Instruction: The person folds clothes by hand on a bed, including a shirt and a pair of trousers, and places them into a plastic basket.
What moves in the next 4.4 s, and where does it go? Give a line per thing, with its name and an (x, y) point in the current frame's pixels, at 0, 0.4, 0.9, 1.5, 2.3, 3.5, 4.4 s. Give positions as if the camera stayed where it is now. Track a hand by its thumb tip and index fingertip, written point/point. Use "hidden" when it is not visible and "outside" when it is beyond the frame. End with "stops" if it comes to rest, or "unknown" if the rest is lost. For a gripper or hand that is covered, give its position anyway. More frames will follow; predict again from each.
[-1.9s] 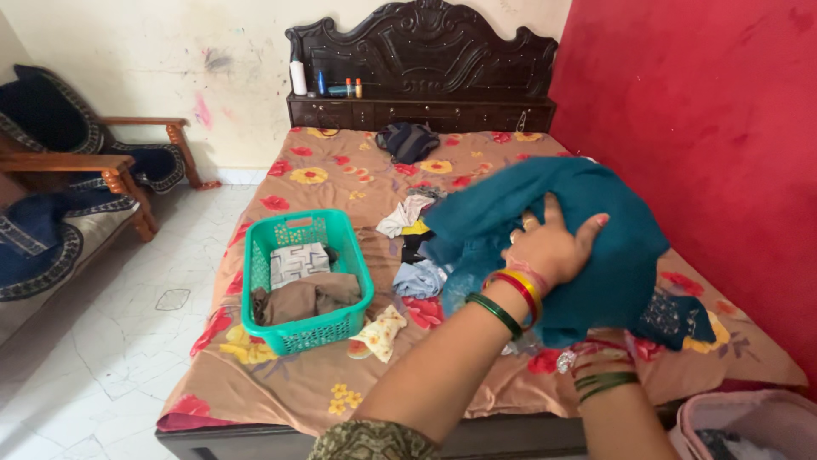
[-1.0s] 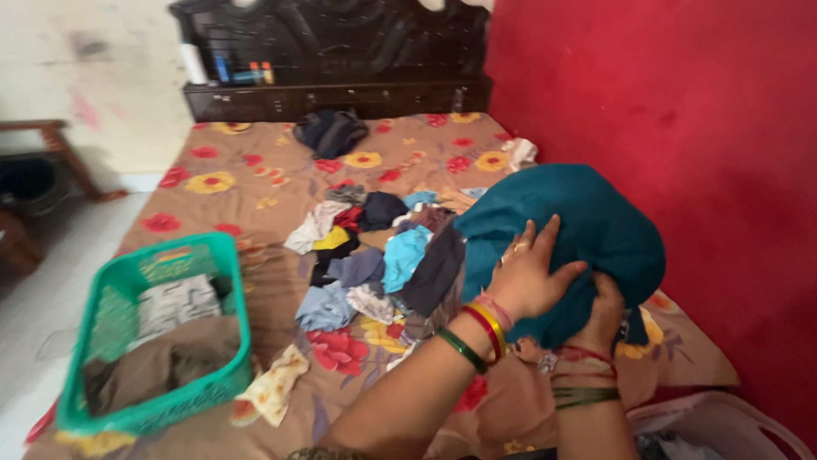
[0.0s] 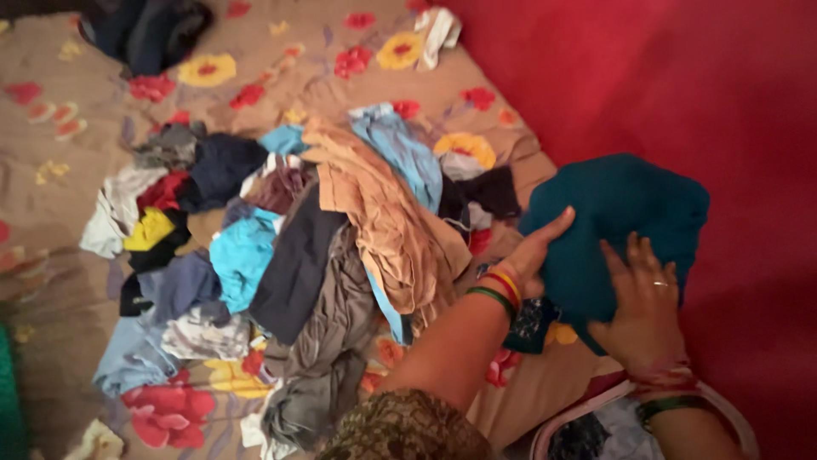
dark teal garment: (613, 236) (553, 281) (540, 277) (530, 272) (526, 258) (494, 279) (494, 279)
peach drawstring trousers: (383, 224) (383, 224) (383, 224) (383, 224) (383, 224) (378, 199) (97, 284)
left hand: (570, 205)/(595, 227) (505, 281)/(472, 270) (525, 283)/(500, 219) (514, 238)/(497, 229) (539, 255)/(532, 219) (379, 237)/(368, 218) outside
right hand: (590, 318)/(604, 242) (506, 358)/(511, 305) (525, 305)/(557, 244) (521, 272)/(571, 231) (565, 239)/(563, 236) (372, 271)/(374, 227) (36, 389)/(39, 336)

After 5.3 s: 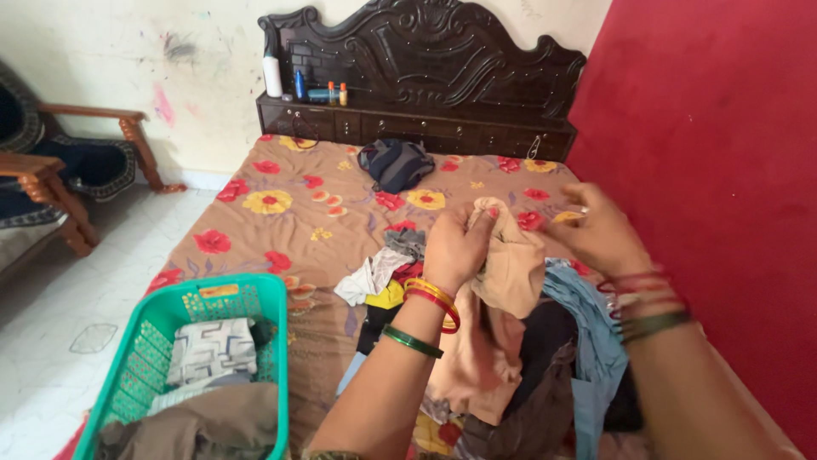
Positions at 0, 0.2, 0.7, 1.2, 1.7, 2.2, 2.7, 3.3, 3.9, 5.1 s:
peach drawstring trousers: (492, 307) (499, 327) (507, 350) (512, 343) (528, 300) (507, 261) (522, 257) (537, 291) (514, 274) (501, 279)
left hand: (491, 212)/(487, 229) (521, 224)/(507, 252) (505, 282)/(497, 273) (393, 285)/(389, 283) (413, 298)/(430, 282) (561, 275)/(521, 280) (602, 270)/(530, 255) (508, 268)/(493, 260) (419, 219)/(400, 223) (375, 136)/(377, 152)
right hand: (544, 221)/(562, 189) (568, 247)/(563, 217) (599, 278)/(604, 264) (641, 256)/(648, 256) (638, 177)/(630, 124) (555, 155)/(540, 93) (550, 138)/(585, 80) (661, 131)/(677, 131) (711, 141)/(718, 134) (618, 135)/(611, 134)

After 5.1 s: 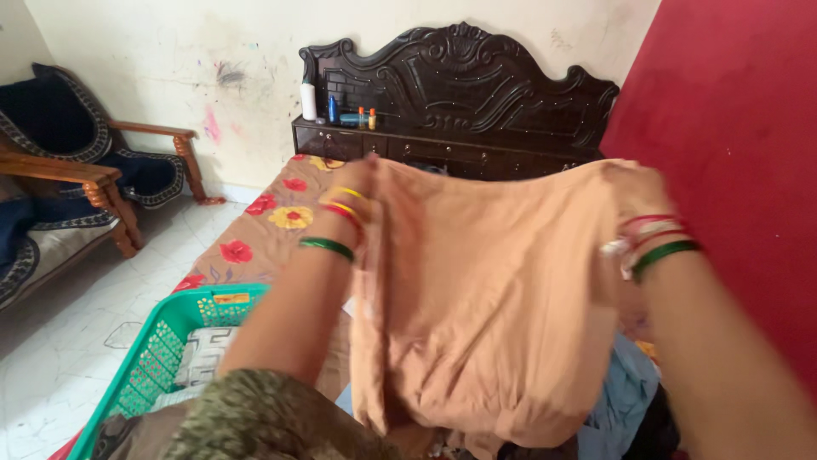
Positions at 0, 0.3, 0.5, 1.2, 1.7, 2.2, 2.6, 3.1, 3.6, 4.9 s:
peach drawstring trousers: (492, 300) (474, 328) (460, 340) (450, 265) (445, 202) (441, 237) (521, 395) (514, 356) (485, 333) (469, 382)
left hand: (373, 154)/(377, 169) (477, 166)/(499, 178) (492, 177)/(505, 185) (402, 145)/(393, 144) (396, 54)/(402, 45) (407, 27)/outside (410, 22)/(393, 21) (418, 59)/(430, 54) (435, 153)/(436, 153) (411, 379)/(425, 351)
right hand: (603, 162)/(598, 161) (485, 181)/(487, 186) (502, 209)/(484, 192) (520, 150)/(541, 141) (551, 65)/(533, 54) (790, 12)/outside outside outside/(788, 91) (589, 188)/(580, 183) (518, 372)/(504, 346)

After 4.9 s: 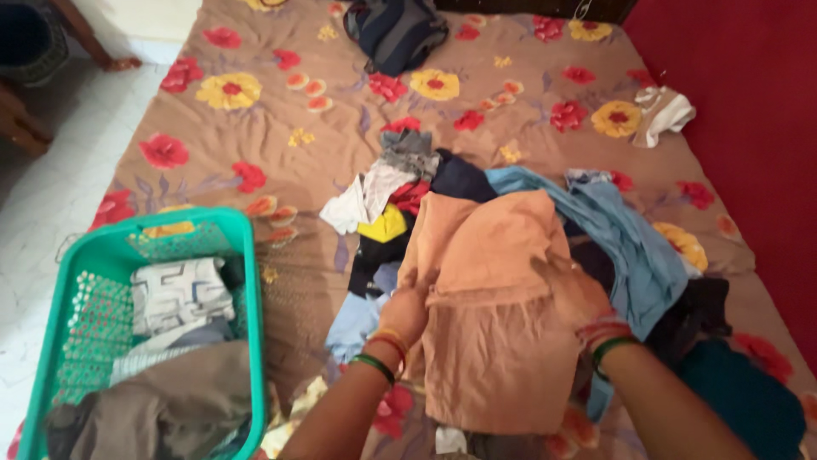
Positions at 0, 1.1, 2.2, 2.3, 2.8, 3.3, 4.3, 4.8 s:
peach drawstring trousers: (492, 307) (496, 304) (480, 282) (469, 286) (486, 305) (484, 307) (483, 285) (529, 262)
left hand: (419, 306)/(434, 271) (455, 401)/(436, 378) (409, 359)/(377, 354) (411, 356)/(390, 349) (423, 359)/(423, 363) (422, 373)/(411, 363) (392, 324)/(385, 326) (297, 253)/(289, 220)
right hand: (553, 292)/(536, 261) (453, 400)/(451, 374) (434, 305)/(430, 284) (431, 318)/(425, 298) (422, 400)/(418, 379) (433, 248)/(435, 235) (501, 172)/(503, 166) (760, 188)/(739, 171)

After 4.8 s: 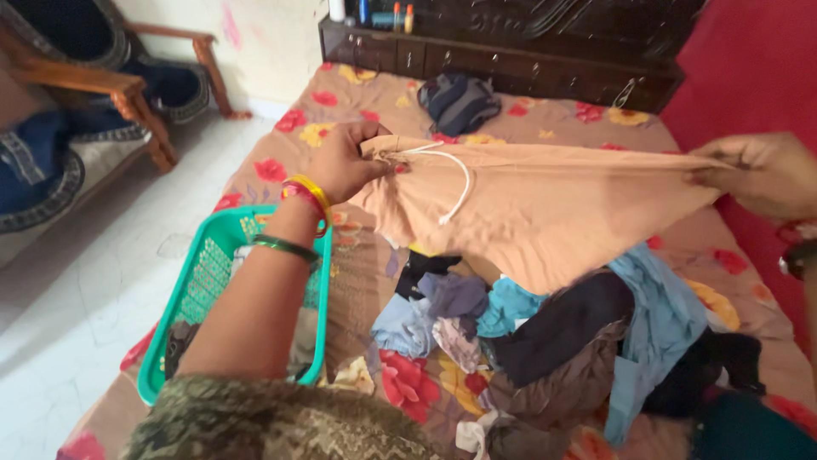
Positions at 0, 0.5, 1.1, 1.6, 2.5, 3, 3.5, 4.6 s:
peach drawstring trousers: (536, 204) (524, 296) (495, 341) (488, 323) (579, 244) (636, 244) (585, 279) (659, 286)
left hand: (398, 171)/(396, 154) (412, 169)/(416, 167) (503, 253)/(496, 257) (475, 268)/(467, 214) (551, 170)/(551, 149) (572, 256)/(582, 238) (541, 261)/(531, 255) (607, 266)/(607, 271)
right hand: (699, 173)/(687, 165) (676, 172)/(680, 194) (506, 256)/(506, 255) (517, 284)/(533, 244) (659, 197)/(667, 179) (694, 276)/(677, 260) (633, 280)/(625, 262) (682, 285)/(677, 279)

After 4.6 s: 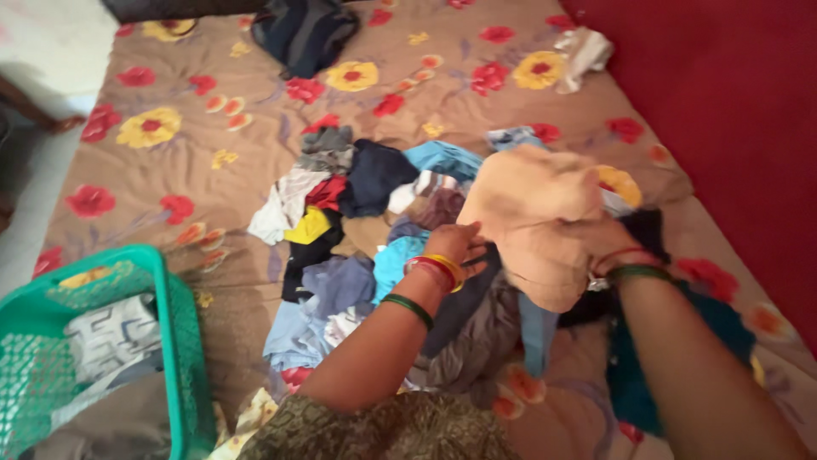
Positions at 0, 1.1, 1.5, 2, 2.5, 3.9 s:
peach drawstring trousers: (539, 224) (695, 329) (678, 332) (699, 354) (681, 353) (681, 353)
light blue shirt: (536, 326) (536, 326) (536, 326) (536, 326) (552, 207) outside
left hand: (475, 225)/(478, 230) (574, 330)/(572, 286) (548, 333)/(540, 290) (501, 327)/(495, 285) (488, 330)/(473, 291) (102, 396)/(130, 322)
right hand: (557, 223)/(555, 212) (680, 351)/(681, 321) (675, 345)/(685, 320) (614, 314)/(622, 293) (541, 290)/(548, 292) (150, 371)/(144, 314)

